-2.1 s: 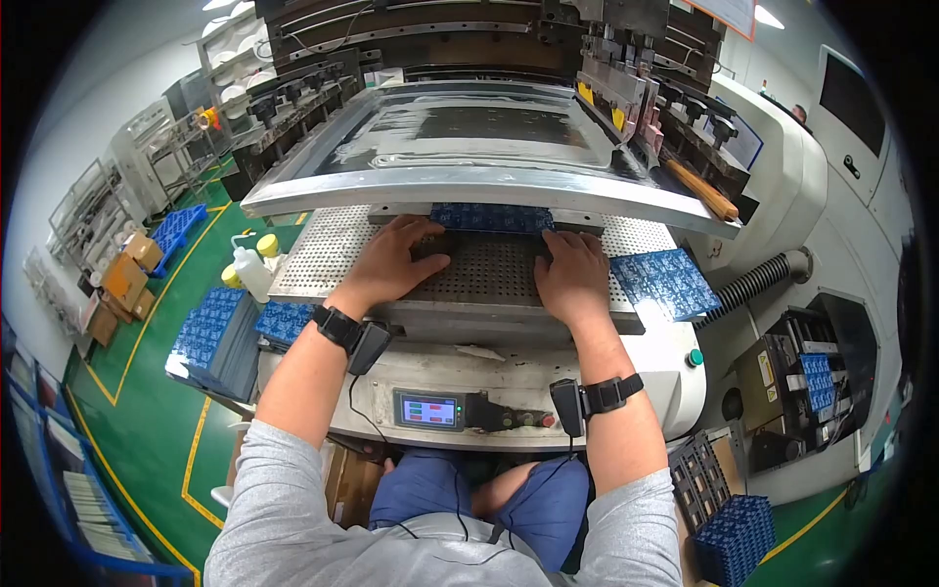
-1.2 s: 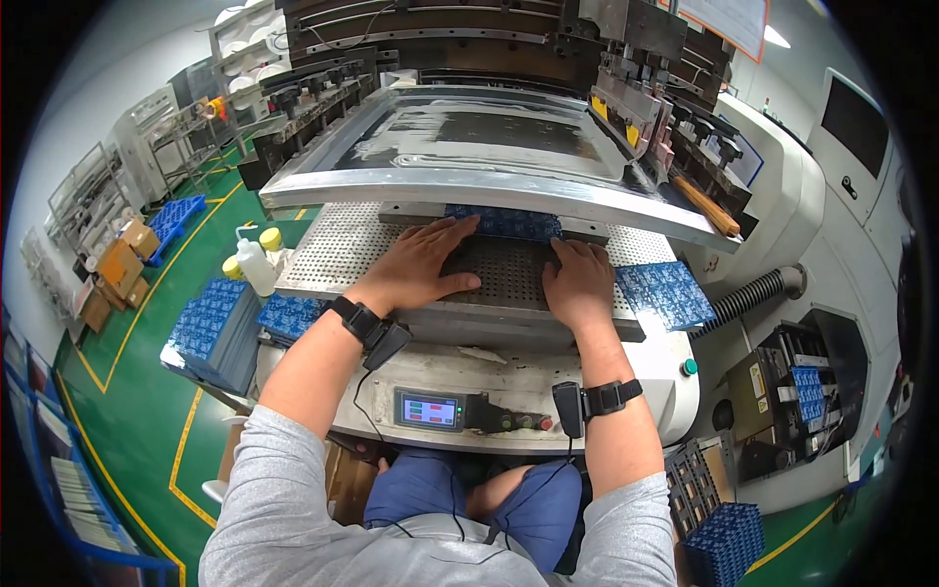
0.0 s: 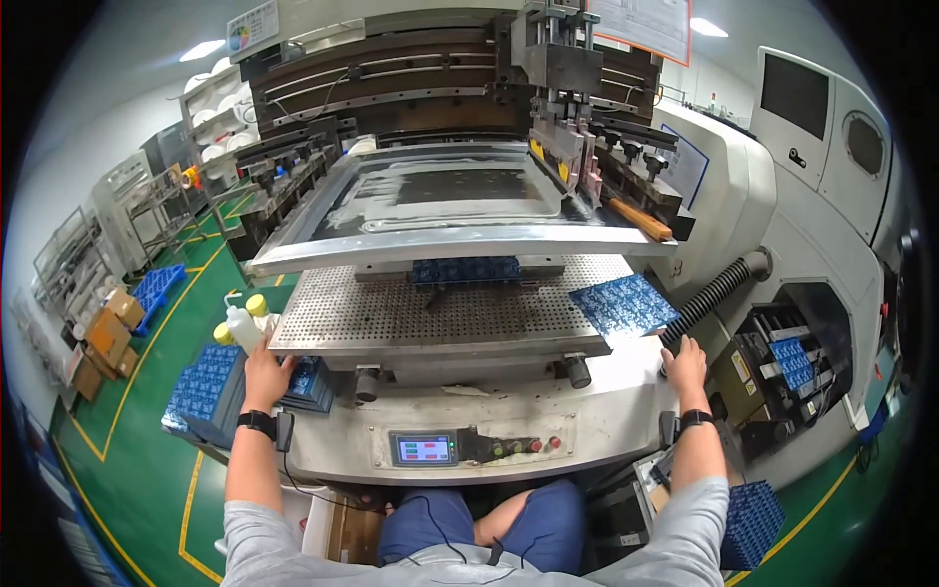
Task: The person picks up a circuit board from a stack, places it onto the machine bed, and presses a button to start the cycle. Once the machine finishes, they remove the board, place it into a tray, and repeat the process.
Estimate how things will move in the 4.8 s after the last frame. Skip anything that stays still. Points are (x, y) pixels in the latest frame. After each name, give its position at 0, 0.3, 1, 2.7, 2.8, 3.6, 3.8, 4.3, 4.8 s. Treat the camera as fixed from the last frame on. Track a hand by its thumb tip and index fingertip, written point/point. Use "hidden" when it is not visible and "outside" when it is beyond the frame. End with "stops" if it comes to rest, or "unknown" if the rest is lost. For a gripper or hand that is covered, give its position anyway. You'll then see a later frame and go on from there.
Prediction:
blue circuit board: (624, 307) (624, 307) (624, 307) (769, 494) (770, 493) (771, 497) (779, 491) hidden hidden
blue circuit board: (299, 379) (299, 379) hidden hidden hidden hidden hidden hidden (224, 333)
left hand: (292, 354)/(279, 331) (304, 343)/(298, 319) (276, 314)/(270, 302) (252, 316)/(251, 308) (252, 316)/(251, 309) (254, 317)/(251, 311) (256, 315)/(255, 308) (302, 332)/(287, 315) (224, 375)/(230, 398)
right hand: (657, 357)/(678, 340) (657, 361)/(688, 349) (665, 303)/(644, 305) (781, 499)/(777, 509) (781, 499)/(777, 509) (779, 507)/(777, 518) (757, 469)/(761, 471) (572, 490)/(575, 486) (586, 484)/(587, 484)

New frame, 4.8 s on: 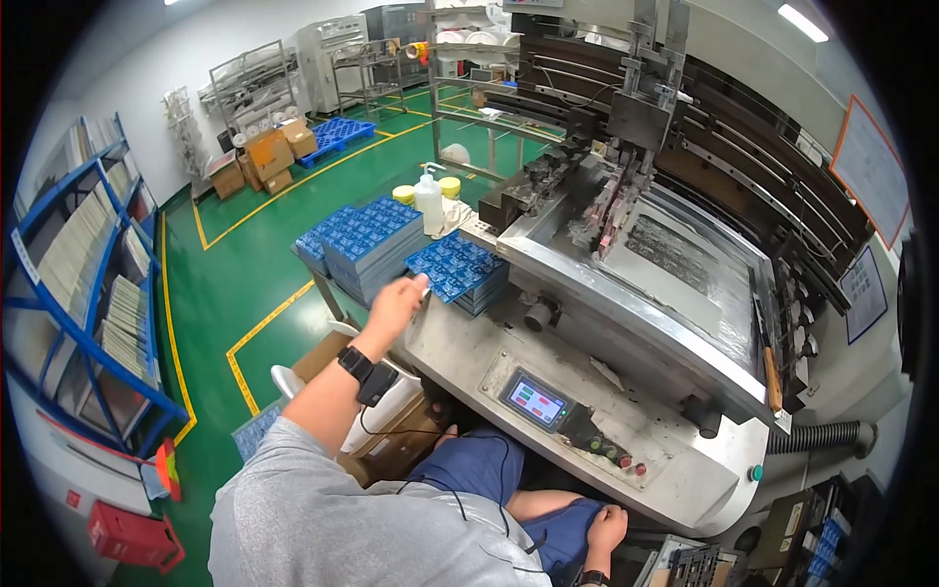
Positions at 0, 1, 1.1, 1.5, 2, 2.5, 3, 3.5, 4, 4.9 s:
blue circuit board: hidden hidden hidden hidden hidden (693, 300) (701, 321) (734, 409) (727, 394) (739, 413)
blue circuit board: (453, 264) (438, 171) (447, 191) (458, 192) (463, 217) (467, 226) (468, 227) (466, 223) (495, 221) (650, 295)
left hand: (421, 279)/(413, 295) (442, 192)/(461, 202) (450, 200)/(469, 211) (460, 204)/(479, 215) (470, 233)/(488, 248) (474, 244)/(492, 261) (475, 245)/(488, 259) (465, 237)/(478, 245) (491, 237)/(499, 254) (611, 314)/(614, 295)
right hand: (607, 510)/(607, 511) (603, 516)/(604, 517) (590, 519)/(596, 518) (634, 465)/(642, 451) (685, 370)/(692, 365) (699, 343)/(705, 350) (717, 362)/(714, 368) (758, 451)/(752, 459) (753, 408)/(757, 402) (669, 347)/(688, 330)

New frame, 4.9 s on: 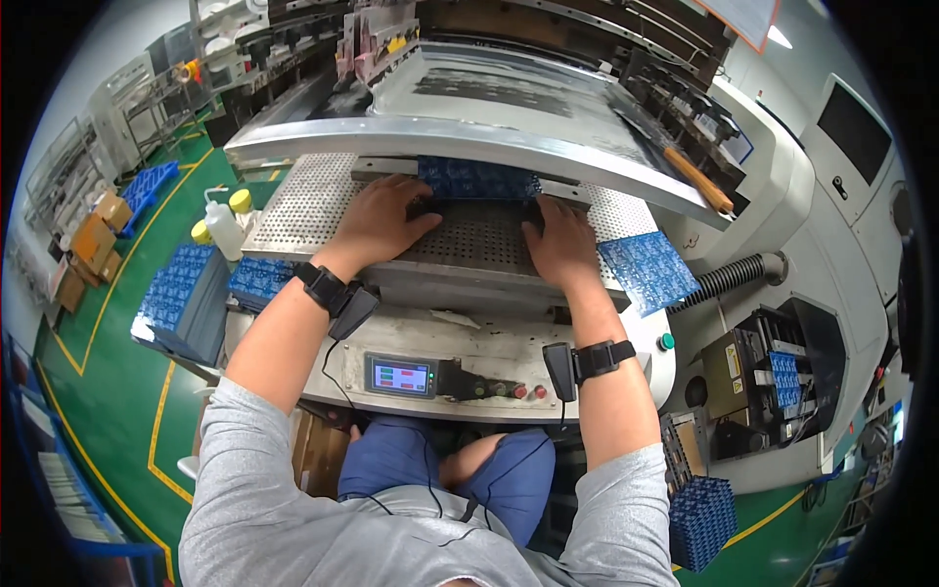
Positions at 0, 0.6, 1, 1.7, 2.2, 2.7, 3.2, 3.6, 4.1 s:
left hand: (432, 214)/(426, 192) (430, 218)/(427, 187) (432, 221)/(428, 188) (448, 231)/(441, 191) (433, 212)/(422, 190) (219, 238)/(217, 232) (267, 256)/(264, 240) (267, 230)/(265, 212) (267, 227)/(262, 209)

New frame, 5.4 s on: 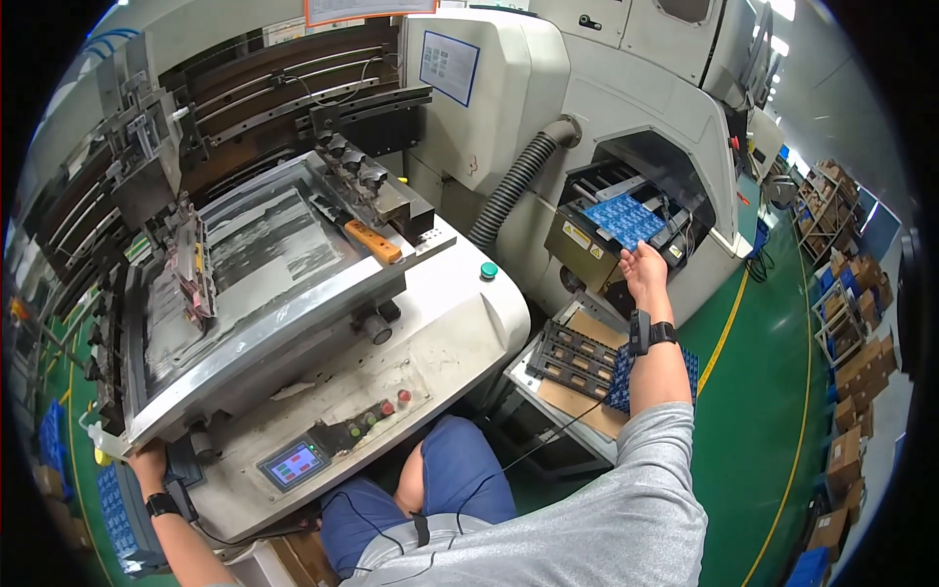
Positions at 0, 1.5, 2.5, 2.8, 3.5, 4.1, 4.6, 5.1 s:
blue circuit board: (625, 220) (634, 366) hidden hidden hidden hidden hidden hidden
blue circuit board: (255, 305) (255, 305) (255, 305) (255, 305) (255, 305) (255, 305) (272, 285) (291, 277)
blue circuit board: hidden hidden (166, 462) (153, 473) (105, 431) (131, 433) (133, 426) (135, 426)
left hand: (157, 437)/(146, 427) (154, 436)/(145, 427) (170, 508)/(187, 517) (159, 492)/(184, 508) (116, 439)/(129, 431) (150, 442)/(175, 447) stops
right hand: (640, 239)/(636, 242) (560, 292)/(552, 302) (451, 426)/(452, 425) (450, 429)/(453, 428) (449, 426)/(451, 425) (334, 396)/(325, 383) (317, 274)/(332, 267) (338, 261)/(349, 261)

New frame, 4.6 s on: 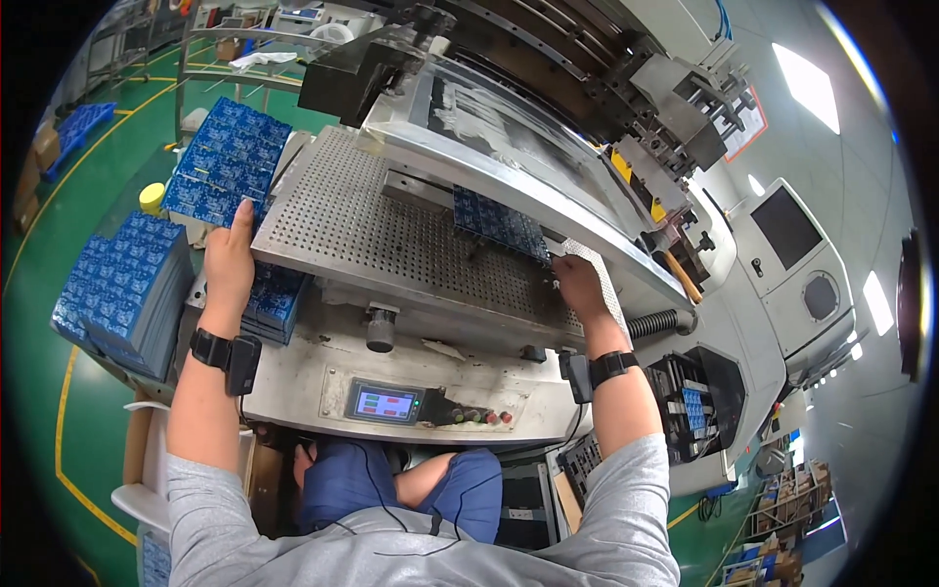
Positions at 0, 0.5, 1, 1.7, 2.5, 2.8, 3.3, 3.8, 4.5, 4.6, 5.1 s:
blue circuit board: (502, 226) (516, 236) (610, 324) (615, 321) (624, 327) stops
blue circuit board: (227, 163) (226, 166) (218, 166) (423, 200) (498, 229) stops
left hand: (242, 201)/(250, 243) (241, 202)/(250, 240) (229, 196)/(248, 227) (406, 216)/(411, 216) (459, 249)/(452, 214) (460, 255)/(456, 219) (456, 257)/(452, 220) (453, 258)/(451, 223) (482, 282)/(485, 222) (482, 281)/(485, 223) (418, 249)/(411, 218)
right hand: (553, 258)/(556, 264) (568, 265)/(566, 272) (651, 350)/(649, 358) (624, 307)/(629, 294) (539, 279)/(547, 261) (531, 280)/(543, 257) unknown

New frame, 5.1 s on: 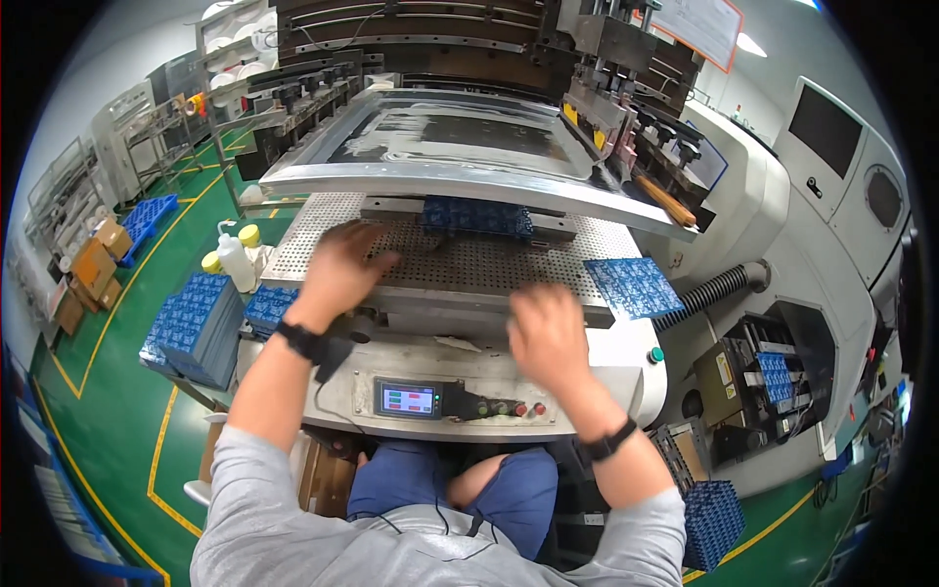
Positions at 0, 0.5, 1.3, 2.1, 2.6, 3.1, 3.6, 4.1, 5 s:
blue circuit board: (634, 286) (634, 286) (634, 286) (698, 265) (732, 303) (747, 458) (741, 496) (737, 498) (733, 490)
left hand: (389, 252)/(383, 228) (279, 279)/(273, 255) (278, 257)/(279, 239) (292, 248)/(283, 232) (297, 254)/(284, 239) (250, 252)/(249, 242) (243, 248)/(243, 239) (238, 246)/(239, 238) (239, 259)/(240, 253)
right hand: (521, 322)/(520, 299) (637, 363)/(647, 347) (670, 343)/(700, 343) (688, 282)/(674, 281) (750, 351)/(747, 352) (757, 477)/(755, 489) (748, 504)/(744, 516) (742, 508)/(739, 519) (601, 471)/(606, 465)

